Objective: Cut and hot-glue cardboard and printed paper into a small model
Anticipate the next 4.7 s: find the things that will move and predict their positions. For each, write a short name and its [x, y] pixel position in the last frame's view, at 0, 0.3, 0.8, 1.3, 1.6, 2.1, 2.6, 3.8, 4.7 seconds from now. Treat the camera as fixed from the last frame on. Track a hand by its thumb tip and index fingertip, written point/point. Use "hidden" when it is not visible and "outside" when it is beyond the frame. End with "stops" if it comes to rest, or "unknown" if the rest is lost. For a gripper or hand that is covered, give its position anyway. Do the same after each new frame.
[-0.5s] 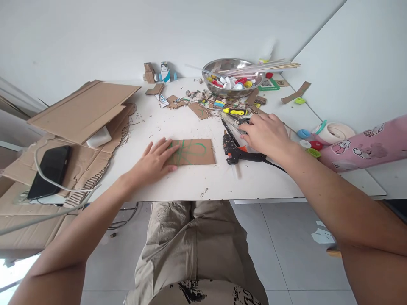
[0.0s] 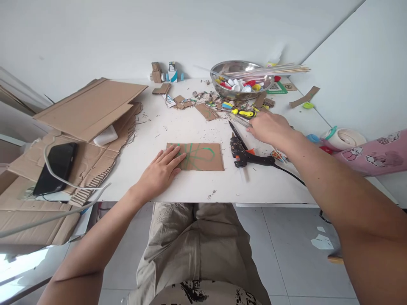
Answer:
clear plastic ruler: [245, 124] [242, 119] [198, 147] [187, 165] [186, 163] stops
left hand: [175, 166]/[184, 155] [174, 171]/[184, 158] [172, 188]/[182, 173] [171, 189]/[172, 182] [166, 186]/[172, 180] [163, 183]/[175, 177] [164, 183]/[173, 177] [175, 186]/[174, 165] [173, 187]/[174, 166]
right hand: [247, 128]/[252, 130] [254, 119]/[251, 124] [214, 152]/[202, 146] [200, 168]/[185, 167] [204, 165]/[187, 169] [208, 164]/[187, 166] [206, 163]/[190, 161] [203, 185]/[195, 163] [201, 185]/[195, 163]

